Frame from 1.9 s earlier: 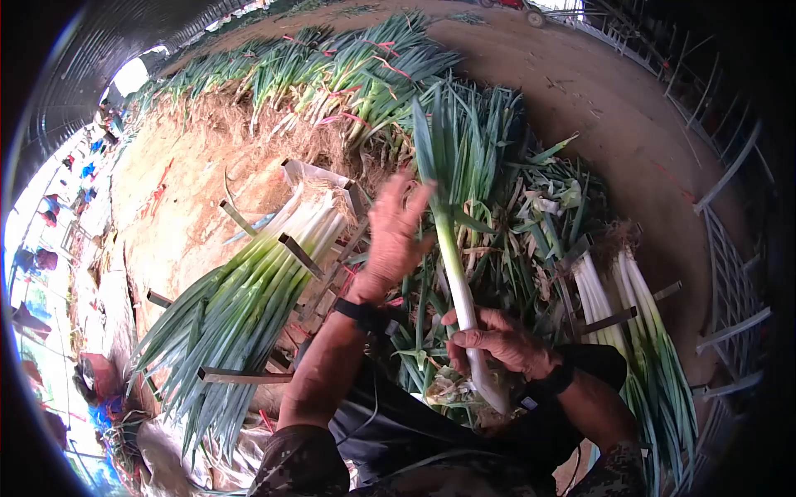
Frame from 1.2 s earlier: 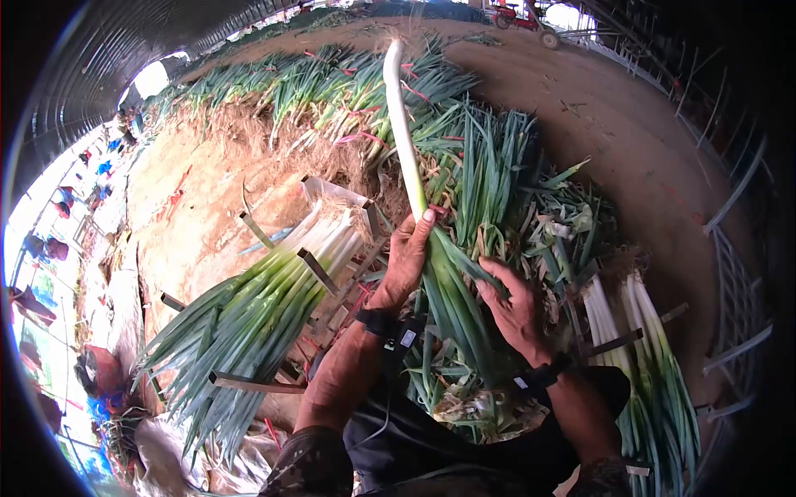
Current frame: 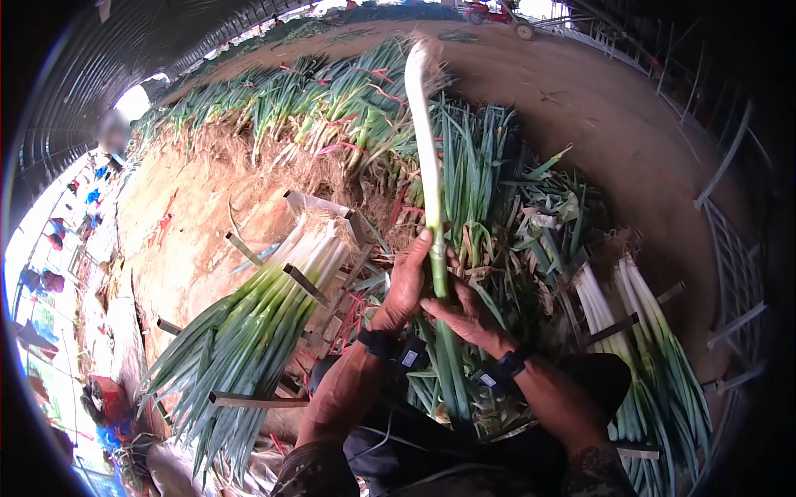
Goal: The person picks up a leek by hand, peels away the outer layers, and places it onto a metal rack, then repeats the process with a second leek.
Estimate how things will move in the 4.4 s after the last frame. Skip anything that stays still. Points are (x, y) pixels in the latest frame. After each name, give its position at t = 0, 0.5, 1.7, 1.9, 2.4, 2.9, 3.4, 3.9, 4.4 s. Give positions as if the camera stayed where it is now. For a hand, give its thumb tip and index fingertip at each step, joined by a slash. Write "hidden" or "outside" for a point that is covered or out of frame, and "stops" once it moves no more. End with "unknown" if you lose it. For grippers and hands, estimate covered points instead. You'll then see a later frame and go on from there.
leek with long white stalk: (435, 231) (439, 241) (439, 316) (433, 331) (439, 358) (456, 356) (466, 292) (343, 222) hidden
left hand: (426, 231)/(449, 231) (427, 251)/(429, 230) (315, 185)/(340, 200) (254, 140)/(280, 148) (227, 110)/(242, 115) (225, 112)/(237, 113) (480, 313)/(478, 314) (340, 233)/(374, 245) unknown
right hand: (426, 307)/(430, 278) (429, 301)/(435, 276) (443, 350)/(437, 337) (444, 363)/(438, 348) (454, 387)/(451, 367) (467, 388)/(463, 376) (462, 334)/(467, 312) (432, 363)/(449, 313) (426, 380)/(422, 359)

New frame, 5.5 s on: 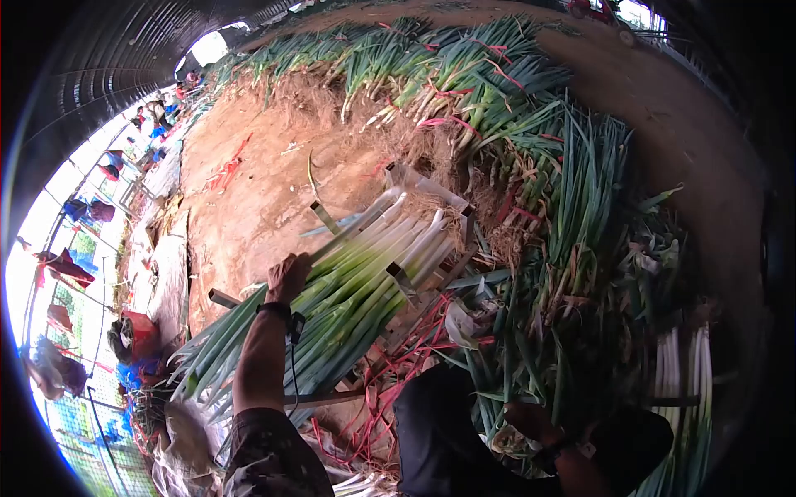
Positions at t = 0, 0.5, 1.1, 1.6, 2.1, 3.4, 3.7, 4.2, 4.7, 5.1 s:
leek with long white stalk: (305, 262) (325, 264) (336, 253) (336, 253) (336, 253) hidden hidden hidden hidden hidden
leek with spreading green leaves: hidden hidden hidden (573, 278) (568, 278) (651, 262) (652, 292) (665, 296) (638, 304) (640, 314)
left hand: (310, 268)/(306, 262) (328, 270)/(326, 263) (333, 231)/(330, 221) (561, 288)/(561, 289) (561, 314)/(553, 309) (619, 288)/(622, 294) (617, 325)/(619, 332) (620, 375)/(610, 374) (576, 421)/(576, 408) (631, 336)/(624, 342)
right hand: (505, 418)/(506, 408) (499, 417)/(501, 408) (513, 398)/(513, 386) (647, 336)/(639, 322) (674, 343)/(664, 331) (633, 329)/(624, 322) (583, 362)/(588, 337) (622, 316)/(606, 320) (651, 315)/(637, 307) (647, 331)/(633, 331)

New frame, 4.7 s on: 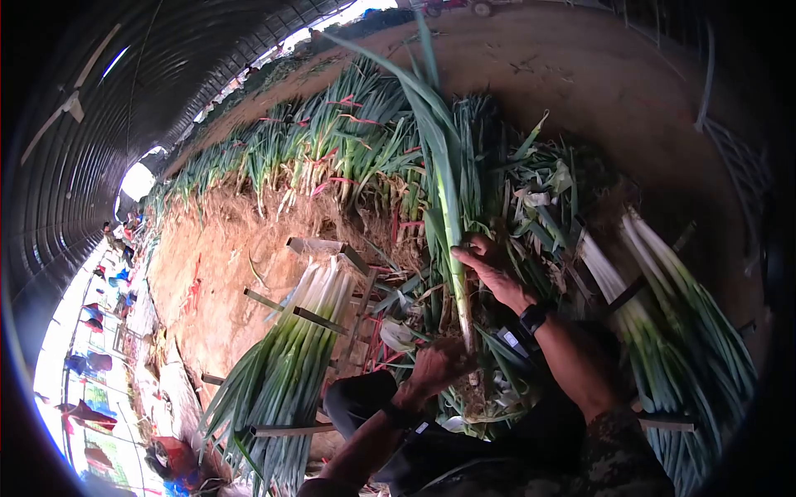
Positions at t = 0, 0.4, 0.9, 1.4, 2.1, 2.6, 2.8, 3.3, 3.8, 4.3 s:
leek with spreading green leaves: (454, 246) (438, 253) (452, 251) (426, 258) (343, 254) (395, 265) (392, 267) (347, 255) (346, 256) (334, 263)
left hand: (473, 364)/(467, 353) (433, 274)/(443, 281) (474, 378)/(471, 375) (424, 254)/(431, 248) (342, 253)/(348, 245) (389, 270)/(385, 244) (388, 266)/(381, 240) (345, 254)/(338, 237) (344, 252)/(336, 244) (335, 253)/(326, 254)
right hand: (458, 248)/(455, 248) (455, 262)/(449, 269) (464, 247)/(449, 253) (449, 275)/(444, 276) (512, 371)/(515, 366) (420, 293)/(423, 283) (416, 299)/(419, 293) (490, 414)/(496, 406) (436, 332)/(443, 325) (500, 386)/(506, 381)

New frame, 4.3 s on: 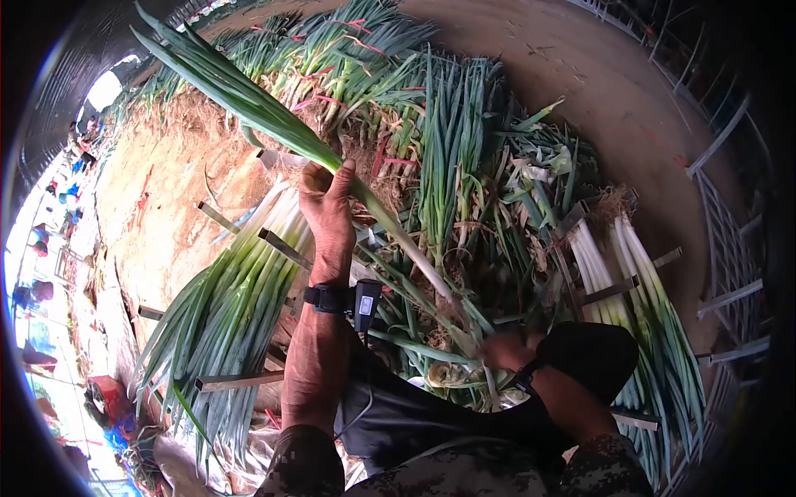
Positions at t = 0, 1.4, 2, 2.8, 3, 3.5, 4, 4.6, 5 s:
leek with spreading green leaves: (345, 176) (372, 196) (377, 203) (331, 209) (326, 208) (343, 200) (347, 201) (336, 198) (301, 201)
left hand: (350, 164)/(335, 163) (346, 172)/(381, 170) (356, 176)/(395, 171) (290, 168)/(349, 161) (277, 169)/(337, 155) (304, 168)/(344, 166) (307, 168)/(345, 167) (295, 175)/(327, 173) (262, 182)/(289, 176)
right hand: (481, 354)/(487, 349) (441, 265)/(442, 261) (422, 254)/(421, 247) (482, 347)/(483, 345) (488, 347)/(491, 347) (413, 281)/(418, 268) (426, 272)/(430, 266) (438, 260)/(438, 257) (477, 289)/(476, 290)

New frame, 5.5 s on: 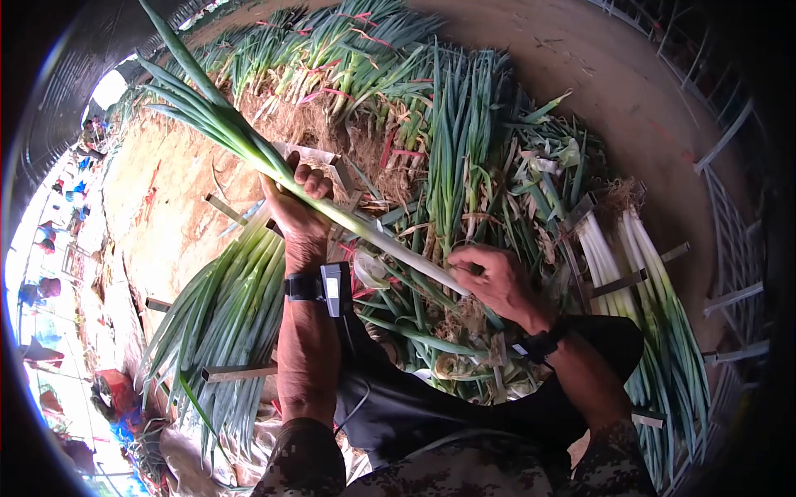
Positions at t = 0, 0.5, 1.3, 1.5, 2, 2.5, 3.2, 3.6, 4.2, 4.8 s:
leek with spreading green leaves: (298, 189) (302, 192) (291, 201) (287, 202) (294, 203) (287, 187) (334, 193) (102, 246) (193, 259) (223, 253)
left hand: (262, 168)/(295, 156) (262, 169)/(295, 159) (250, 191)/(271, 178) (253, 193)/(267, 183) (270, 189)/(291, 186) (272, 183)/(280, 172) (326, 184)/(330, 175) (88, 252)/(92, 228) (181, 264)/(185, 255) (246, 232)/(251, 234)
right hand: (455, 274)/(454, 261) (461, 246)/(459, 247) (467, 312)/(462, 288) (463, 294)/(455, 283) (506, 313)/(514, 318) (502, 264)/(503, 249) (469, 318)/(471, 310) (461, 298)/(459, 288) (449, 308)/(452, 322) (440, 321)/(446, 322)

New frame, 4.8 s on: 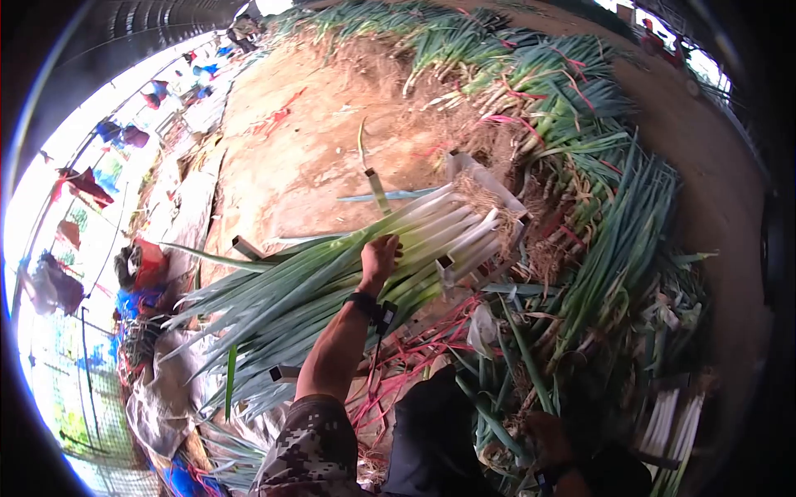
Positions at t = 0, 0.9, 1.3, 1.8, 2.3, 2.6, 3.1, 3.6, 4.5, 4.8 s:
leek with spreading green leaves: (354, 240) (346, 233) (353, 237) (403, 223) (403, 223) (403, 223) (403, 223) hidden hidden hidden
leek with thick green leaves: hidden hidden hidden (578, 341) (578, 341) (580, 346) (608, 317) (649, 333) (655, 363) (659, 370)
left hand: (396, 236)/(398, 239) (363, 235)/(355, 219) (364, 237)/(357, 230) (387, 196)/(383, 186) (633, 300)/(637, 300) (591, 290)/(597, 295) (601, 298)/(601, 300) (616, 341)/(610, 334) (639, 354)/(642, 340) (641, 371)/(649, 355)
right hand: (525, 425)/(528, 427) (520, 429)/(521, 426) (519, 413)/(514, 413) (544, 407)/(541, 406) (502, 449)/(503, 445) (540, 382)/(544, 378) (558, 353)/(555, 356) (584, 386)/(589, 367) (627, 402)/(632, 375) (628, 388)/(623, 379)

